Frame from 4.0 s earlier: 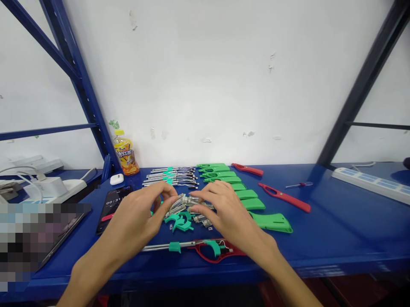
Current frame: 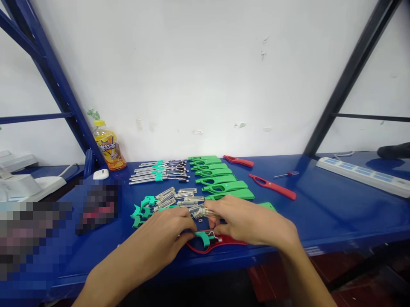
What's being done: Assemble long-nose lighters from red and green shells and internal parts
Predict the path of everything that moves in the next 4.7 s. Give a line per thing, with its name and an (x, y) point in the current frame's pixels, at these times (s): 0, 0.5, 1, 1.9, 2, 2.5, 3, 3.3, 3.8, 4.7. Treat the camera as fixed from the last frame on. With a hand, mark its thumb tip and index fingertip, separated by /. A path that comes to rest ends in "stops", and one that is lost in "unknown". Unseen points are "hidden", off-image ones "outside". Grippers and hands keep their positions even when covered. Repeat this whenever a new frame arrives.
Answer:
clear lighter fuel tank: (204, 211) (204, 209) (201, 206) (203, 204) (203, 199) (211, 202) (209, 197) (212, 187) (212, 206) (219, 207)
left hand: (189, 233)/(200, 242) (188, 232)/(194, 242) (186, 229)/(190, 240) (197, 214)/(201, 214) (197, 212)/(201, 214) (199, 217)/(202, 222) (198, 217)/(201, 223) (198, 214)/(201, 221) (200, 214)/(204, 220) (200, 214)/(204, 218)
right hand: (220, 225)/(217, 227) (214, 217)/(217, 221) (206, 209)/(214, 214) (208, 207)/(215, 215) (207, 205)/(213, 212) (214, 212)/(219, 214) (206, 208)/(221, 210) (206, 197)/(212, 198) (213, 202)/(229, 221) (215, 213)/(217, 212)

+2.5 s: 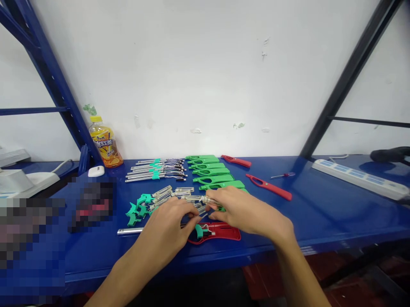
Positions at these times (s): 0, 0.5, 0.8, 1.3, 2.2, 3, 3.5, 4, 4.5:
clear lighter fuel tank: (209, 201) (207, 196) (210, 186) (210, 206) (216, 207) (217, 208) (216, 210) (216, 210) (214, 212)
right hand: (211, 212)/(216, 214) (204, 207)/(219, 209) (204, 196)/(210, 198) (211, 201)/(226, 220) (212, 212)/(214, 211) (214, 213)/(215, 212) (214, 215)/(216, 216) stops

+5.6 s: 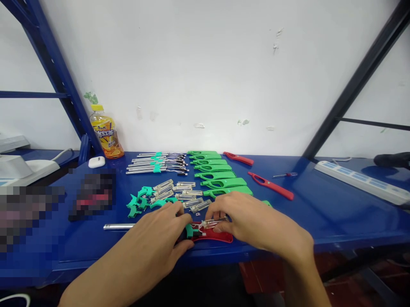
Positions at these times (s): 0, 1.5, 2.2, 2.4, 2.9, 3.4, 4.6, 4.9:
clear lighter fuel tank: (214, 223) (213, 224) (214, 223) (214, 223) (214, 226) hidden (207, 228) (207, 228)

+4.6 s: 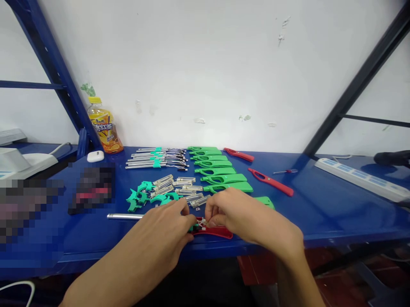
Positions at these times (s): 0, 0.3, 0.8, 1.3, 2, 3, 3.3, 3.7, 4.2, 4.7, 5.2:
clear lighter fuel tank: (207, 223) (207, 222) (207, 223) (207, 223) (208, 222) (217, 218) (217, 218) (217, 218) (217, 218) (217, 218) hidden
red lighter body with metal nozzle: (193, 228) (192, 227) (190, 226) (190, 226) (189, 225) (189, 220) (177, 217) (177, 217) (177, 217) (177, 217) (177, 221)
red lighter shell cover: (272, 182) (272, 182) (272, 182) (272, 182) (272, 182) (268, 180) (268, 181) (273, 185) (276, 168) (217, 209) (209, 214)
left hand: (184, 231)/(191, 233) (185, 231)/(194, 229) (184, 231)/(206, 208) (185, 231)/(205, 211) (186, 233)/(196, 222) (189, 216)/(193, 216) (176, 202)/(178, 205) (167, 202)/(173, 210) (169, 204)/(174, 215) (169, 202)/(178, 185) (173, 210)/(176, 213)
right hand: (217, 219)/(212, 226) (218, 219)/(211, 226) (217, 219)/(211, 226) (216, 219)/(210, 225) (216, 220)/(209, 226) (267, 182)/(267, 177) (267, 183)/(267, 180) (271, 187)/(277, 192) (286, 168)/(285, 172) (220, 222)/(220, 209) (208, 226)/(206, 208)

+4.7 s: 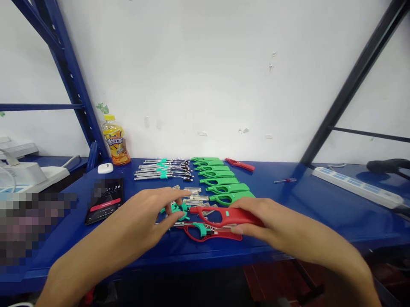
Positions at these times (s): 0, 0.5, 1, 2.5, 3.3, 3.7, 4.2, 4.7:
red lighter body with metal nozzle: (187, 227) (187, 230) (188, 230) (188, 236) (189, 236) (189, 238) (187, 237) (191, 209)
red lighter shell cover: (227, 217) (219, 222) (216, 227) (214, 234) (215, 236) (216, 236) (216, 236) (231, 213)
left hand: (182, 211)/(189, 195) (184, 219)/(187, 222) (180, 222)/(182, 227) (176, 228)/(179, 231) (179, 229)/(179, 234) (177, 226)/(179, 235) (177, 230)/(177, 237) (184, 212)/(186, 198)
right hand: (231, 229)/(228, 217) (220, 233)/(215, 217) (223, 238)/(215, 221) (228, 245)/(215, 230) (233, 241)/(224, 233) (231, 244)/(223, 231) (231, 244)/(226, 233) (233, 223)/(232, 218)

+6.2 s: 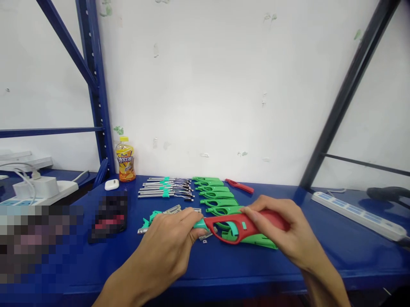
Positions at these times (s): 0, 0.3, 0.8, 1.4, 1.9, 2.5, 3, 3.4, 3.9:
red lighter body with metal nozzle: (207, 224) (204, 223) (205, 221) (194, 219) (190, 240) (190, 234) (204, 260) (210, 260) (188, 265)
red lighter shell cover: (247, 225) (246, 225) (244, 222) (231, 218) (213, 230) (213, 230) hidden hidden hidden
left hand: (199, 224)/(202, 233) (194, 224)/(204, 227) (197, 219)/(207, 220) (190, 219)/(201, 214) (202, 236)/(214, 229) (208, 235)/(212, 224) (205, 270)/(214, 264) (209, 271)/(216, 264) (160, 227)/(161, 236)
right hand: (245, 210)/(249, 226) (244, 208)/(251, 227) (241, 205)/(251, 225) (242, 192)/(232, 212) (226, 210)/(211, 219) (219, 216)/(217, 225) (247, 196)/(233, 192) (237, 201)/(229, 186) (235, 203)/(227, 187)

